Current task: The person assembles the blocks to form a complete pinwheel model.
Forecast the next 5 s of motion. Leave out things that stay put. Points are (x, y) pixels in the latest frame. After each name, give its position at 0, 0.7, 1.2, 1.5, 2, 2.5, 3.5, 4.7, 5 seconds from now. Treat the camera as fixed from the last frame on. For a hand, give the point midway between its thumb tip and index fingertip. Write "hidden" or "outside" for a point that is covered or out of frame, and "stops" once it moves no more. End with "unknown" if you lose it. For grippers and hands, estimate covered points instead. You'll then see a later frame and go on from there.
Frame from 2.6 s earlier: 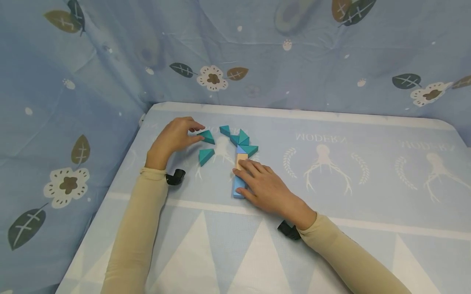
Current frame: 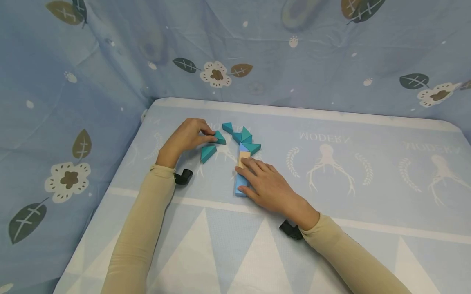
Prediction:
large teal triangular block: (219, 137) (221, 138) (223, 139) (224, 140) (226, 141) (229, 141) (232, 141) stops
left hand: (213, 138) (215, 139) (217, 140) (218, 140) (220, 141) (223, 142) (226, 141) stops

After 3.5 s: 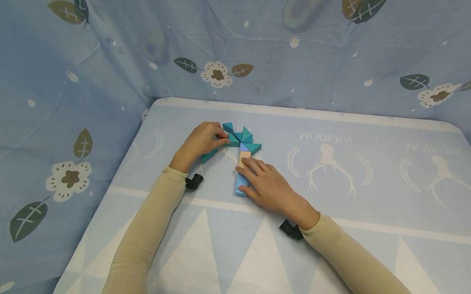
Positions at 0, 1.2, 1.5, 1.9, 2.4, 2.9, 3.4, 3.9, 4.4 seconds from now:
left hand: (227, 141) (228, 141) (229, 141) (229, 141) (228, 142) (228, 142) (219, 130) (228, 129) (226, 128)

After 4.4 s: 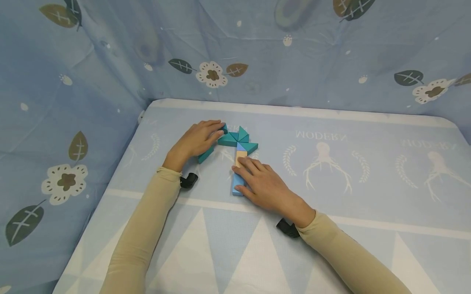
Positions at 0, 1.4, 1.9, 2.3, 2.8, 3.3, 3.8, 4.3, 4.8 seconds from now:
small teal triangular block: (224, 129) (210, 138) (211, 141) (213, 143) (216, 146) (217, 147) (218, 149) (220, 149) (224, 150)
left hand: (221, 128) (202, 137) (204, 140) (206, 142) (207, 145) (209, 146) (210, 144) (213, 147) (219, 151)

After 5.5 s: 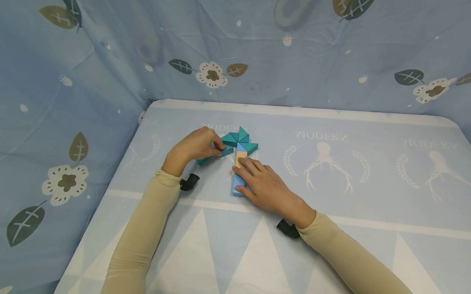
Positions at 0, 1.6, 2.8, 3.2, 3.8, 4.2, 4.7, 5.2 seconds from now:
left hand: (221, 153) (226, 151) (226, 150) (226, 150) (226, 149) (214, 138) (204, 135) (210, 135)

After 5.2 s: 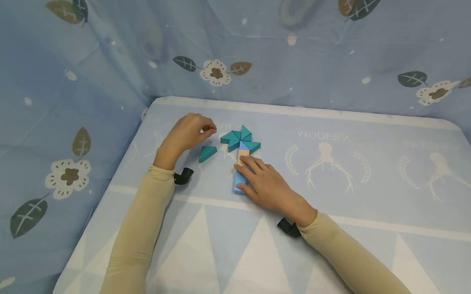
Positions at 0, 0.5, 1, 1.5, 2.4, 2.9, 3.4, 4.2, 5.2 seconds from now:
large teal triangular block: (207, 152) (206, 152) (207, 153) (213, 154) (228, 154) (229, 155) (231, 154) (232, 154) (234, 153)
left hand: (212, 133) (202, 150) (203, 157) (207, 160) (222, 160) (225, 158) (227, 158) stops

